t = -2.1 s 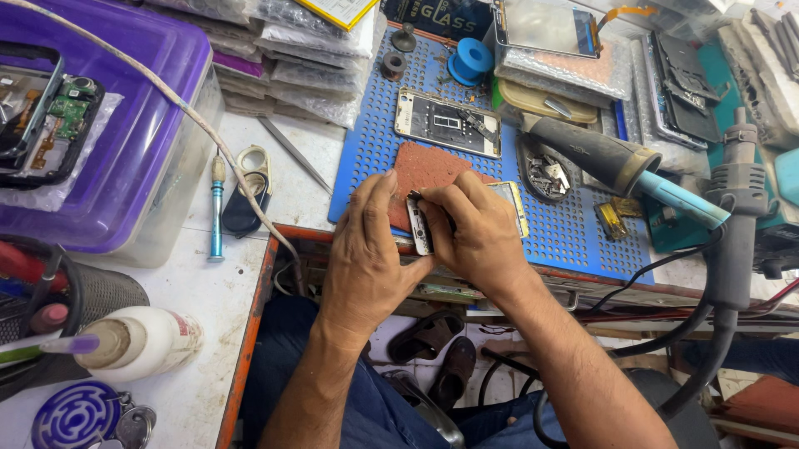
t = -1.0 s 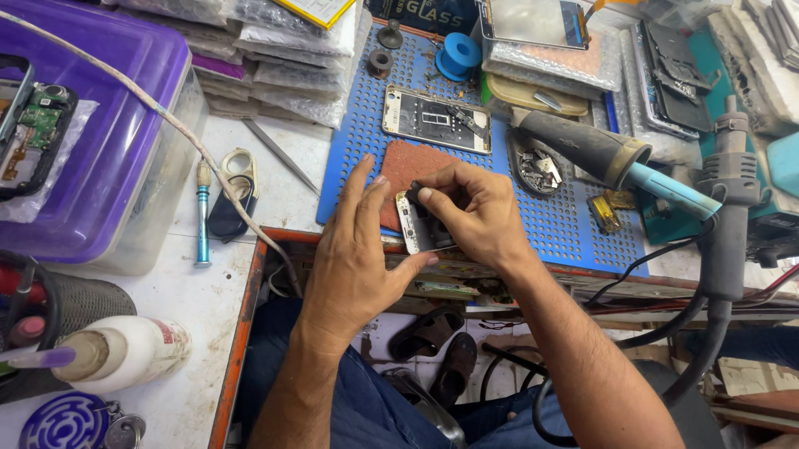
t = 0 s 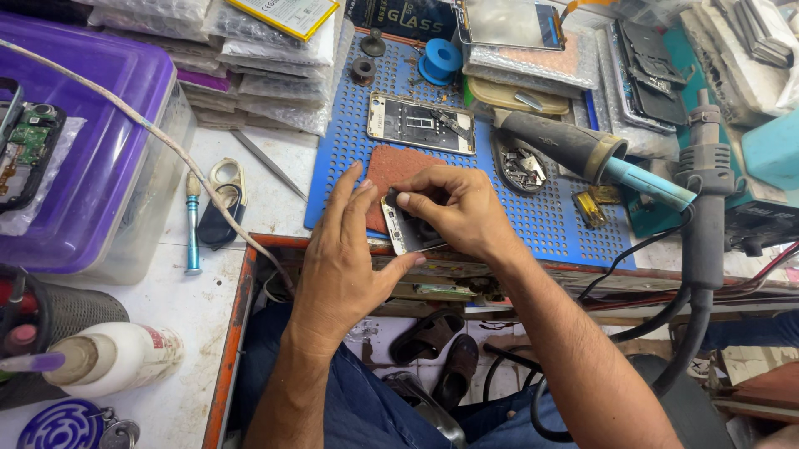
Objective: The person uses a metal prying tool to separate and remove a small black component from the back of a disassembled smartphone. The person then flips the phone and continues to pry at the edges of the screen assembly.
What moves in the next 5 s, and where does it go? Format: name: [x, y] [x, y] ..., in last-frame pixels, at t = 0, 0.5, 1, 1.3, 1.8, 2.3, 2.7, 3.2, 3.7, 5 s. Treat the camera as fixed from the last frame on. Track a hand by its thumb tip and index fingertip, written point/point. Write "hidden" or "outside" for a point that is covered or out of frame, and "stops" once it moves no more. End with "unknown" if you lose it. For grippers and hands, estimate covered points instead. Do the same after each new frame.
small metal prying blade with black grip: [393, 196] [393, 194] [396, 193] [393, 192] [392, 194] [396, 190] [405, 180] [405, 178] [427, 176] [435, 391]
left hand: [421, 261]/[371, 184] [419, 262]/[370, 185] [420, 261]/[371, 184] [420, 259]/[371, 183] [420, 261]/[370, 184] [420, 262]/[371, 185] [392, 205]/[381, 193] [385, 185]/[374, 184] [367, 175]/[362, 182] [467, 249]/[395, 203]
right hand: [404, 200]/[399, 190] [403, 198]/[400, 187] [407, 195]/[404, 186] [405, 195]/[401, 186] [402, 196]/[398, 185] [406, 193]/[400, 182] [415, 179]/[410, 176] [415, 178]/[409, 170] [439, 187]/[438, 169] [439, 390]/[435, 374]

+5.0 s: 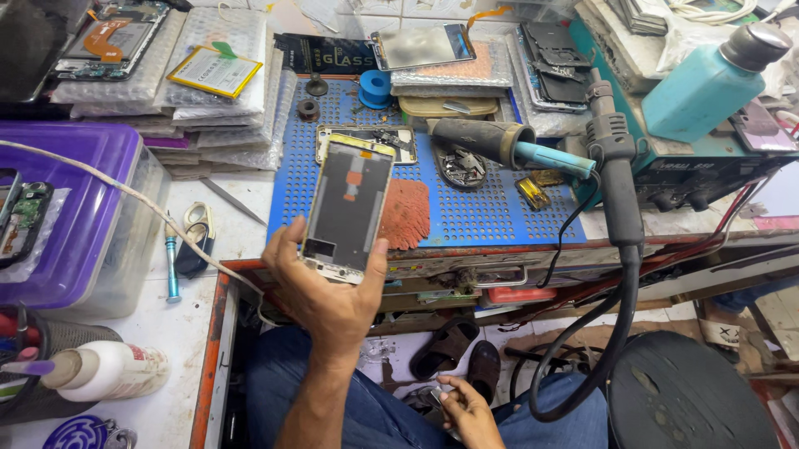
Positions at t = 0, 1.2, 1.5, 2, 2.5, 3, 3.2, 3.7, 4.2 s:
white and gold smartphone frame: [348, 208] [343, 181] [345, 168] [344, 170] [342, 169] [343, 171] stops
small metal prying blade with black grip: [438, 394] [396, 142] [407, 194] [399, 196] stops
left hand: [388, 244]/[305, 215] [343, 183]/[284, 138] [343, 175]/[300, 129] [342, 172]/[298, 134] [340, 174]/[296, 140] stops
right hand: [442, 392]/[437, 378] [409, 159]/[401, 142] [415, 198]/[409, 185] [408, 202]/[403, 189] [410, 200]/[407, 190] stops

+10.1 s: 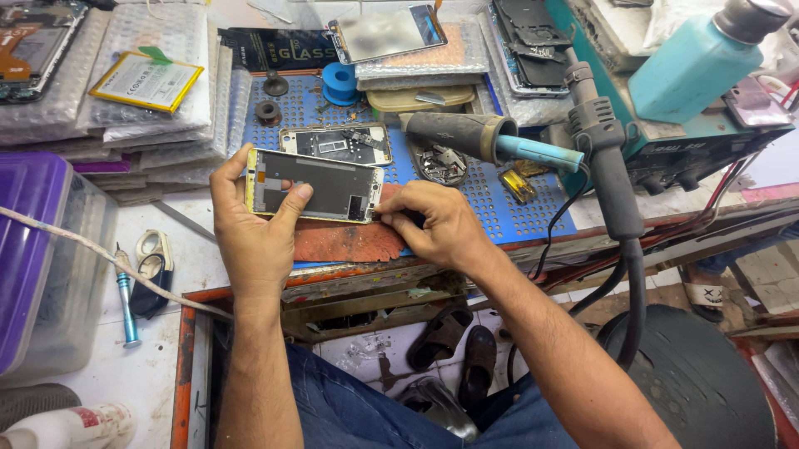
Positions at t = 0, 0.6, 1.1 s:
white and gold smartphone frame: [313, 186] [377, 230] [387, 233]
small metal prying blade with black grip: [378, 215] [436, 327] [429, 388]
left hand: [309, 188]/[255, 150] [382, 209]/[369, 156] [387, 217]/[371, 165]
right hand: [389, 219]/[384, 212] [433, 329]/[433, 324] [434, 396]/[432, 390]

